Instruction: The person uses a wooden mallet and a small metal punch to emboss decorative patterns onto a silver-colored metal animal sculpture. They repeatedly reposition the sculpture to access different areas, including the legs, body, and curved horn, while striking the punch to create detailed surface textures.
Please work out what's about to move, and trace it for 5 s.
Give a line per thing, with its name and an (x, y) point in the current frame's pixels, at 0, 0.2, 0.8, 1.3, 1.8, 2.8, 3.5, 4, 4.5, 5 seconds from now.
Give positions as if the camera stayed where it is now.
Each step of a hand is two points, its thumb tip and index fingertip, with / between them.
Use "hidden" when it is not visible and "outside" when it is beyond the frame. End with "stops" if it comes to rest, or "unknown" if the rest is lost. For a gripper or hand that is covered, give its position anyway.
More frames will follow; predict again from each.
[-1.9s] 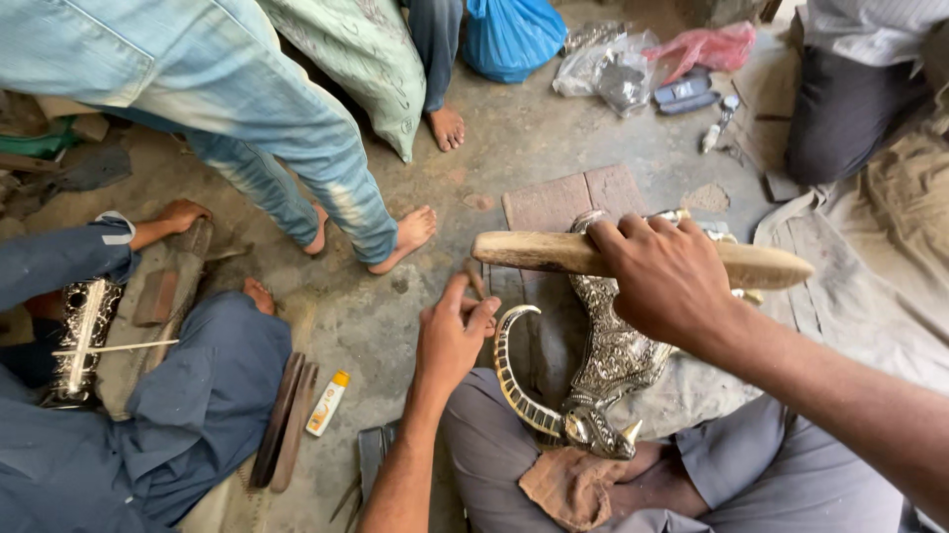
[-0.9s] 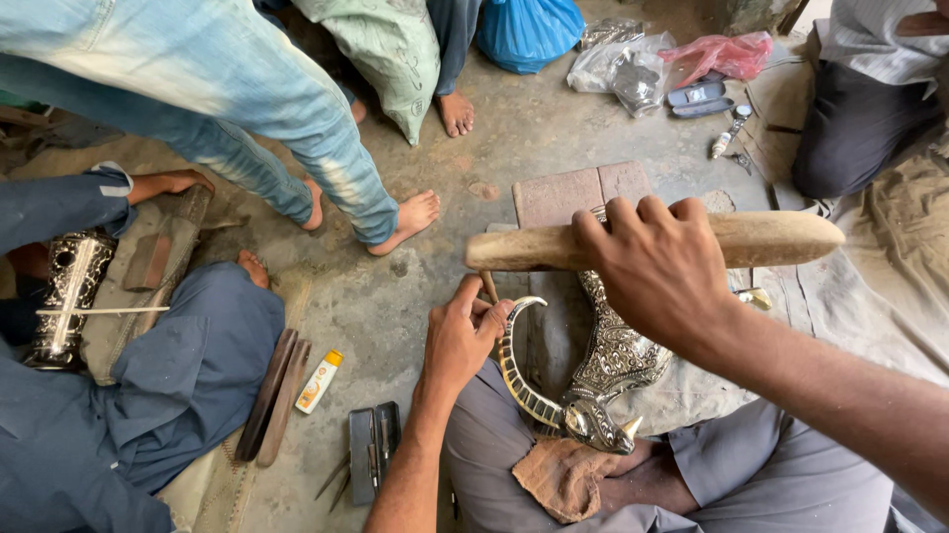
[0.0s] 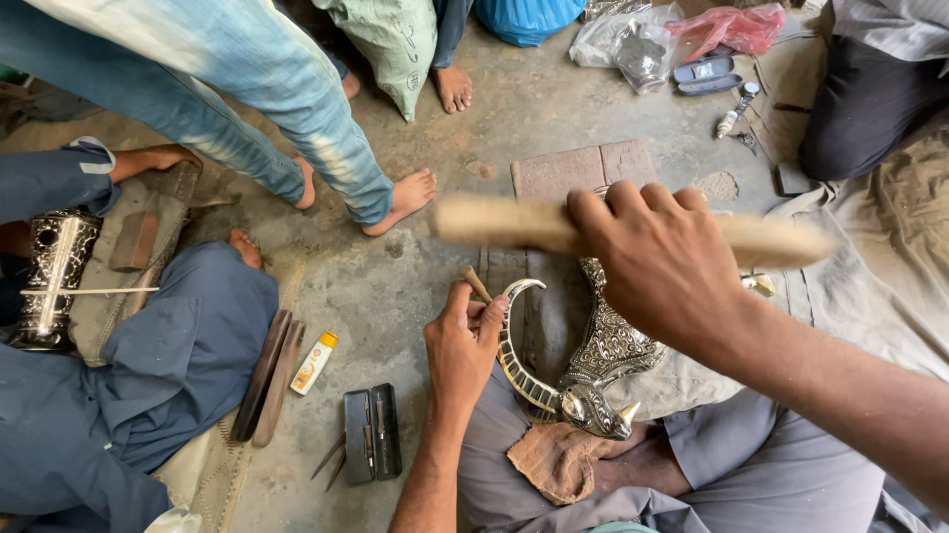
long wooden mallet: (633, 231) (661, 227) (683, 244) (638, 231) (649, 209) hidden (878, 442) (749, 347) (693, 323) (688, 328)
small metal punch: (479, 287) (482, 288) (489, 282) (464, 306) (475, 306) hidden (425, 415) (514, 374) hidden hidden
left hand: (504, 298)/(484, 299) (504, 295)/(483, 293) (505, 297)/(489, 291) (495, 312)/(479, 315) (498, 309)/(480, 309) (466, 465)/(457, 454) (451, 426)/(454, 418) (546, 378)/(508, 363) (540, 375)/(531, 366) (537, 377)/(531, 372)
right hand: (609, 243)/(586, 198) (603, 241)/(588, 201) (632, 253)/(608, 213) (612, 250)/(571, 198) (557, 230)/(552, 196) (845, 398)/(859, 374) (826, 462)/(843, 454) (735, 388)/(751, 345) (682, 323)/(647, 275) (676, 331)/(644, 297)

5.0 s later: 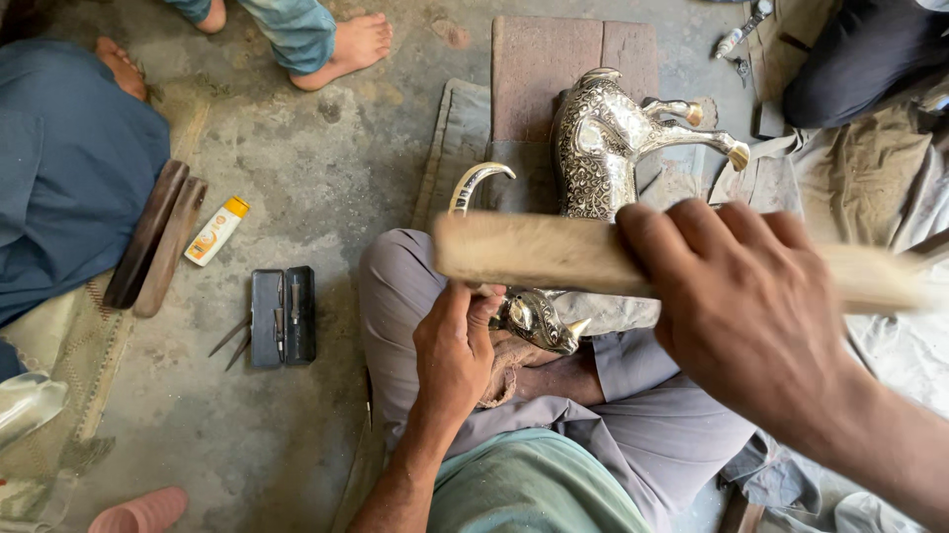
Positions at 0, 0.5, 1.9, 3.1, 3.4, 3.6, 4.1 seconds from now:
long wooden mallet: (679, 264) (668, 284) (687, 268) (707, 271) (682, 278) (710, 271) (683, 232)
left hand: (493, 295)/(486, 289) (495, 303)/(479, 272) (496, 298)/(475, 280) (504, 301)/(489, 283) (499, 305)/(485, 281) (477, 294)/(467, 281) (499, 288)/(487, 273)
right hand: (663, 265)/(640, 222) (676, 294)/(644, 237) (664, 277)/(636, 222) (676, 278)/(630, 221) (683, 284)/(643, 231) (698, 290)/(670, 224) (648, 237)/(617, 193)

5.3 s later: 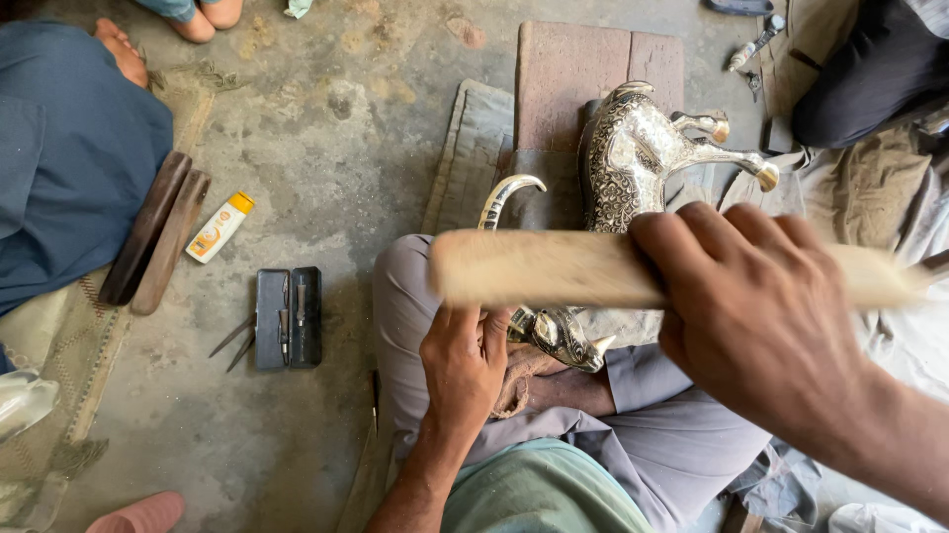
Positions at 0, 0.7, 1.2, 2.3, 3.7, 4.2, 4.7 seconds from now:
long wooden mallet: (679, 272) (686, 293) (707, 274) (669, 288) (706, 266) (689, 245) (691, 232)
left hand: (508, 306)/(493, 293) (500, 307)/(489, 293) (508, 290)/(492, 275) (499, 299)/(486, 280) (494, 284)/(479, 262) (498, 283)/(483, 270) (500, 281)/(483, 276)
right hand: (681, 272)/(659, 237) (682, 286)/(667, 239) (713, 296)/(688, 217) (659, 288)/(648, 237) (697, 261)/(677, 214) (663, 237)/(641, 190) (666, 237)/(637, 195)

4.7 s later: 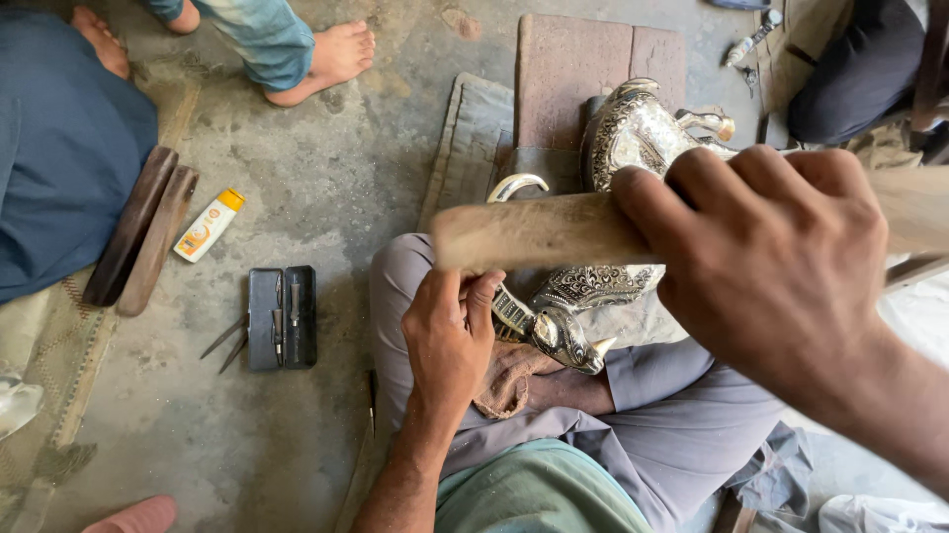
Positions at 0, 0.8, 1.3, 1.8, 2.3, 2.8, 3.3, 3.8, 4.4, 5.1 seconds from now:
small metal punch: hidden hidden hidden (467, 257) (470, 256) (466, 248) (470, 250) (447, 253) hidden hidden
left hand: (498, 273)/(481, 268) (497, 279)/(484, 265) (502, 280)/(488, 275) (491, 262)/(471, 246) (489, 257)/(475, 255) (492, 257)/(473, 252) (494, 260)/(476, 256) (472, 256)/(460, 249) (488, 252)/(475, 243) (498, 246)/(482, 241)
right hand: (671, 227)/(642, 184) (670, 227)/(652, 186) (686, 226)/(657, 188) (699, 226)/(674, 170) (666, 197)/(625, 165) (672, 197)/(643, 157) (656, 178)/(642, 152) (695, 209)/(661, 171) (668, 193)/(646, 167) (701, 198)/(677, 169)

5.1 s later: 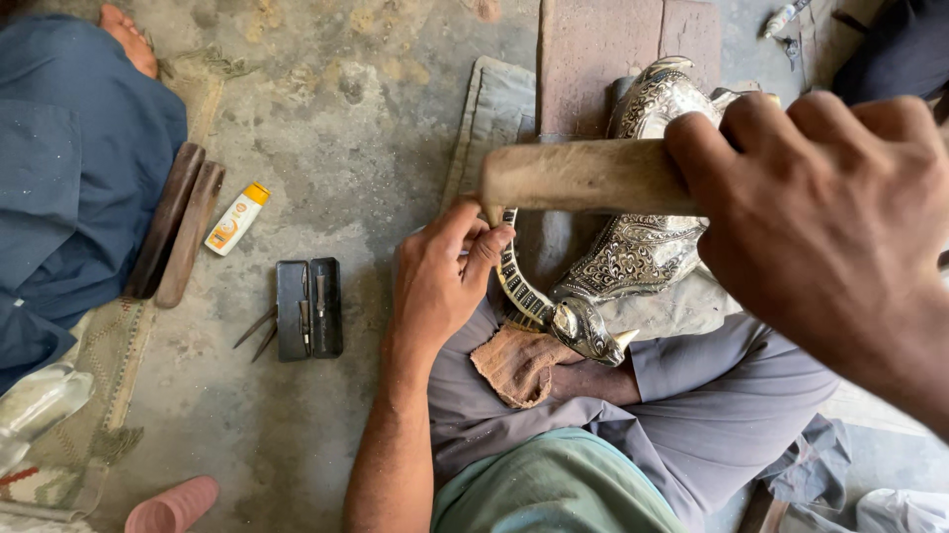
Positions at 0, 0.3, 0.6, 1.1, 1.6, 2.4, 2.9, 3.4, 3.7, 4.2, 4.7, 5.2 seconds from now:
long wooden mallet: hidden hidden hidden hidden (656, 463) (751, 467) stops
small metal punch: hidden (473, 226) (474, 227) (475, 228) (431, 293) (439, 249) hidden hidden hidden (576, 426) (544, 446) (792, 342)
silver horned animal sculpture: (649, 230) (649, 230) (649, 230) (649, 230) (649, 230) (616, 223) (620, 233) (616, 162) (646, 214) (653, 232) (670, 230) (650, 211)
left hand: (510, 228)/(493, 224) (498, 231)/(481, 218) (497, 231)/(483, 222) (497, 232)/(481, 229) (442, 297)/(442, 286) (468, 240)/(476, 263) (435, 303)/(436, 313) unknown
right hand: (723, 172)/(696, 142) (704, 176)/(679, 113) (665, 158)/(657, 126) (671, 178)/(668, 143) (671, 466)/(658, 428) (714, 118)/(694, 177) (746, 129)/(742, 198) outside/(736, 28) (868, 128)/(771, 137) (767, 236)/(771, 212) (781, 188)/(740, 203) (691, 26)/(682, 24)

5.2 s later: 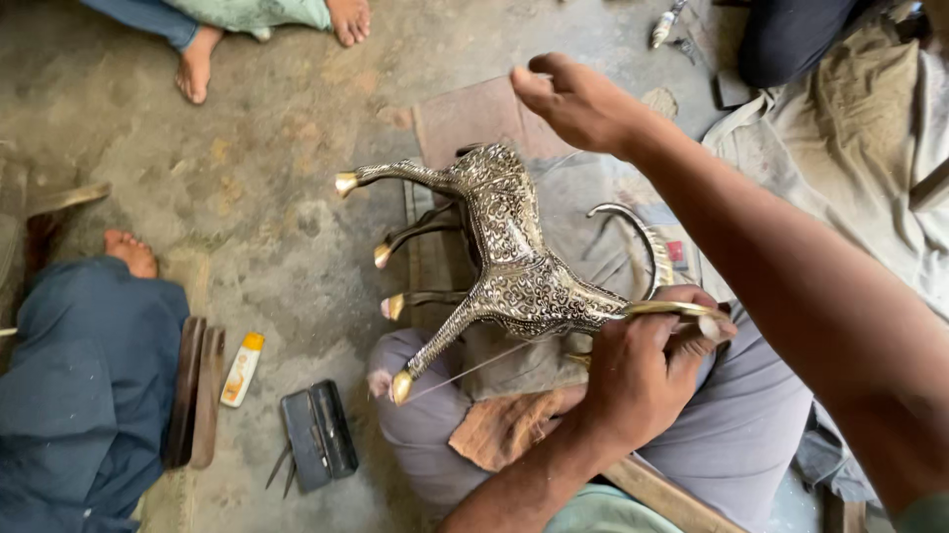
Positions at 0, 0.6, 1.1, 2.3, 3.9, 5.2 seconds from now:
long wooden mallet: (670, 499) (670, 499) (670, 499) (606, 505) (844, 274) (889, 339)
small metal punch: (706, 329) (569, 301) (416, 329) (645, 96) (643, 115) hidden
silver horned animal sculpture: (516, 259) (538, 230) (546, 239) (763, 250) (763, 250) outside
left hand: (722, 333)/(717, 339) (583, 297)/(561, 286) (471, 343)/(442, 338) (652, 146)/(639, 96) (643, 143)/(623, 128) outside
right hand: (511, 81)/(529, 65) (678, 393)/(686, 374) (608, 280)/(649, 236) (628, 513)/(626, 500) (720, 314)/(733, 284) (842, 438)/(829, 363)

